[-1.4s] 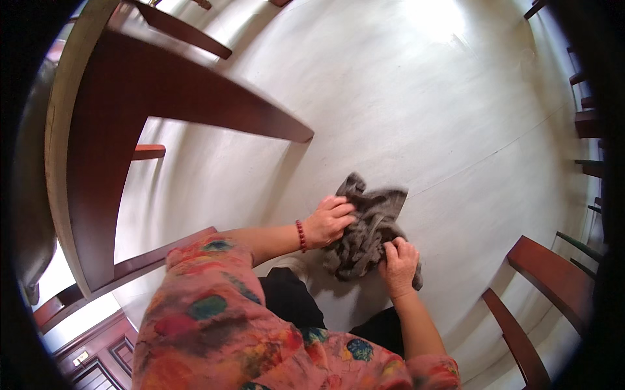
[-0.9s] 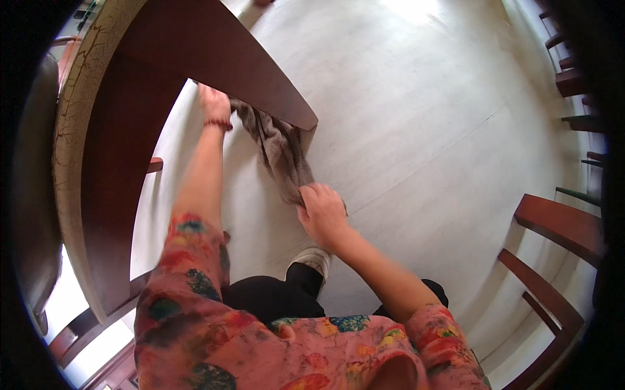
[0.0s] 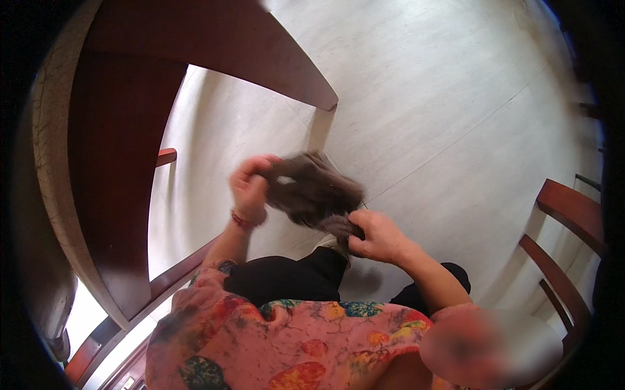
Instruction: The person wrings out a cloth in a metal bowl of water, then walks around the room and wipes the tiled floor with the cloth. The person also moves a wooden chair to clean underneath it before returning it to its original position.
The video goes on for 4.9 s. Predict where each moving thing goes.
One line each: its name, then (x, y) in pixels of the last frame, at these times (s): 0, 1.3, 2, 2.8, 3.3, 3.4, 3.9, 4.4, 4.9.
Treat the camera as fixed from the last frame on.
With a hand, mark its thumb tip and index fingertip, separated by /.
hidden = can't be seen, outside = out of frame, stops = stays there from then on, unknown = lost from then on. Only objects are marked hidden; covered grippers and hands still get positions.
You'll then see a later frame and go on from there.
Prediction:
brown cloth: (312, 192) (382, 159) (468, 89) (454, 78) (346, 187) (316, 173) (369, 189) (417, 156) (402, 264)
left hand: (261, 180)/(269, 169) (358, 133)/(370, 121) (450, 105)/(456, 87) (433, 64)/(426, 42) (327, 186)/(326, 174) (275, 149)/(271, 144) (357, 215)/(354, 202) (417, 103)/(418, 82) (431, 265)/(437, 271)
right hand: (351, 237)/(355, 226) (404, 216)/(403, 207) (480, 119)/(492, 110) (469, 148)/(484, 130) (368, 232)/(366, 220) (350, 221)/(345, 205) (403, 212)/(400, 207) (432, 237)/(432, 227) (400, 283)/(401, 276)

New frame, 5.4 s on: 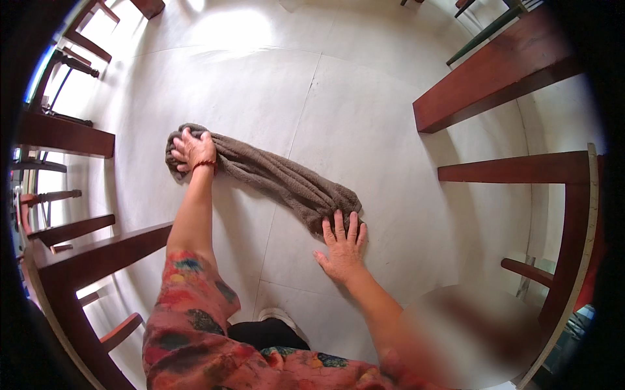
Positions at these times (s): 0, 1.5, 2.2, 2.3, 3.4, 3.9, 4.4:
brown cloth: (269, 175) (387, 243) (414, 340) (415, 340) (484, 279) (454, 283) (454, 343)
left hand: (202, 133)/(186, 126) (401, 210)/(417, 194) (407, 344)/(409, 339) (409, 344)/(411, 338) (415, 329)/(417, 313) (414, 341)/(429, 320) (430, 352)/(434, 344)
right hand: (316, 252)/(325, 220) (405, 287)/(405, 281) (450, 335)/(446, 332) (457, 329)/(454, 326) (479, 280)/(481, 264) (481, 256)/(485, 245) (464, 338)/(467, 332)

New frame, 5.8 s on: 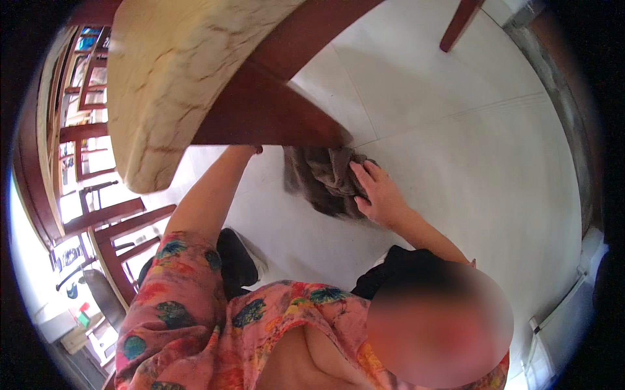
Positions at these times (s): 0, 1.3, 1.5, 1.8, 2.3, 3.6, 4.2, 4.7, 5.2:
brown cloth: (322, 177) (342, 236) (295, 196) (272, 142) (314, 289) (250, 236) (290, 248) (232, 179) (317, 260)
left hand: (283, 110)/(288, 107) (321, 220)/(340, 200) (261, 164)/(269, 142) (253, 145)/(246, 127) (294, 292)/(301, 280) (222, 231)/(223, 227) (286, 262)/(283, 251) (224, 183)/(209, 171) (301, 262)/(305, 255)
right hand: (357, 201)/(353, 165) (370, 235)/(352, 227) (320, 206)/(305, 190) (290, 133)/(282, 106) (333, 287)/(319, 278) (273, 234)/(267, 222) (305, 246)/(294, 244) (261, 183)/(244, 162) (353, 268)/(341, 257)

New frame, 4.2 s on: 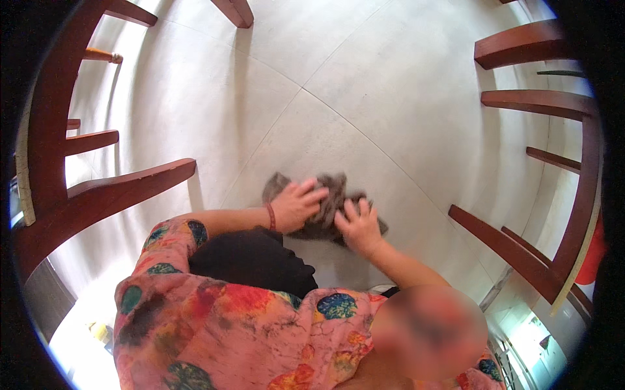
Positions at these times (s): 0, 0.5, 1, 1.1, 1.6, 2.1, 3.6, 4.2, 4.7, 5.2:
brown cloth: (327, 210) (372, 106) (336, 242) (333, 247) (409, 126) (368, 254) (233, 214) (212, 206) (174, 218) (165, 257)
left hand: (303, 215)/(316, 204) (349, 90)/(361, 66) (326, 233)/(341, 233) (320, 237)/(338, 233) (382, 123)/(404, 96) (344, 253)/(358, 255) (213, 242)/(220, 238) (205, 211)/(199, 189) (173, 223)/(164, 211) (140, 251)/(135, 246)
right hand: (346, 224)/(339, 213) (390, 149)/(409, 123) (356, 271)/(355, 255) (352, 276)/(350, 261) (431, 142)/(436, 122) (400, 261)/(397, 250) (279, 231)/(267, 216) (245, 213)/(233, 184) (208, 233)/(185, 210) (194, 255)/(181, 236)

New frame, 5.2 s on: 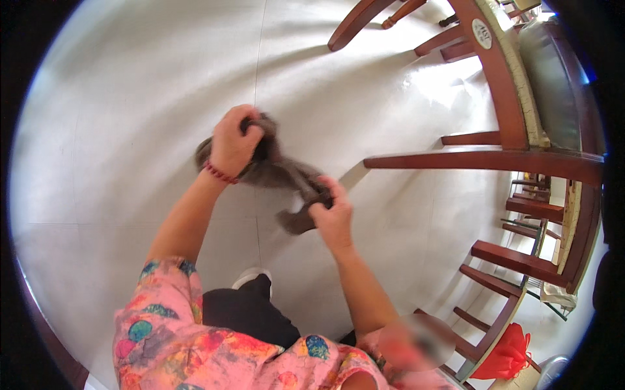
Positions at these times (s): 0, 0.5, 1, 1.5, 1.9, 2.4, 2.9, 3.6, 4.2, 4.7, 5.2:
brown cloth: (275, 171) (284, 174) (301, 157) (345, 105) (327, 111) (334, 99) (300, 128) (315, 130) (288, 171) (291, 174) (273, 174)
left hand: (256, 127)/(257, 117) (278, 192)/(293, 169) (282, 149)/(281, 128) (328, 123)/(323, 97) (312, 133)/(319, 110) (294, 145)/(312, 118) (278, 157)/(290, 152) (278, 164)/(295, 153) (260, 227)/(275, 217) (249, 199)/(266, 191) (220, 212)/(229, 197)
right hand: (315, 205)/(321, 178) (283, 228)/(295, 201) (320, 184)/(332, 161) (392, 128)/(415, 116) (354, 108)/(380, 121) (371, 73)/(392, 73) (299, 110)/(289, 96) (331, 105)/(329, 88) (311, 138)/(302, 125) (308, 161)/(311, 142) (317, 135)/(315, 124)

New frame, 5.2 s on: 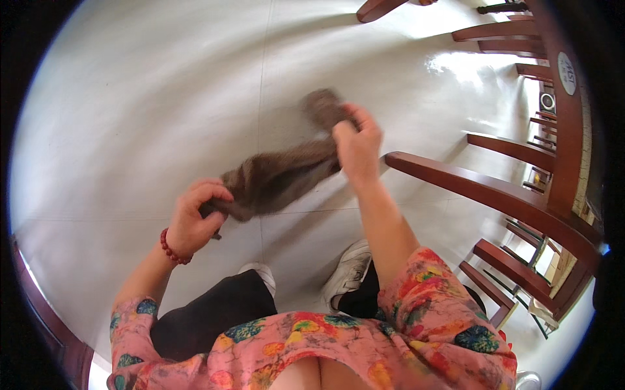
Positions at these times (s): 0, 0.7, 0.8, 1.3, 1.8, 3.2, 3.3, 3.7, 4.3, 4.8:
brown cloth: (283, 174) (367, 114) (367, 112) (253, 199) (307, 194) (275, 170) (276, 176) (280, 185) (275, 186) (272, 269)
left hand: (221, 215)/(231, 199) (317, 166)/(342, 146) (317, 163)/(342, 144) (255, 234)/(268, 229) (265, 218)/(281, 207) (235, 202)/(243, 182) (237, 211)/(244, 191) (240, 207)/(246, 195) (238, 202)/(243, 187) (215, 282)/(217, 272)
right hand: (339, 127)/(338, 113) (420, 84)/(434, 89) (403, 71)/(413, 63) (258, 199)/(237, 195) (344, 191)/(337, 160) (305, 172)/(286, 148) (313, 186)/(296, 161) (309, 198)/(297, 176) (308, 194)/(298, 171) (299, 252)/(286, 257)

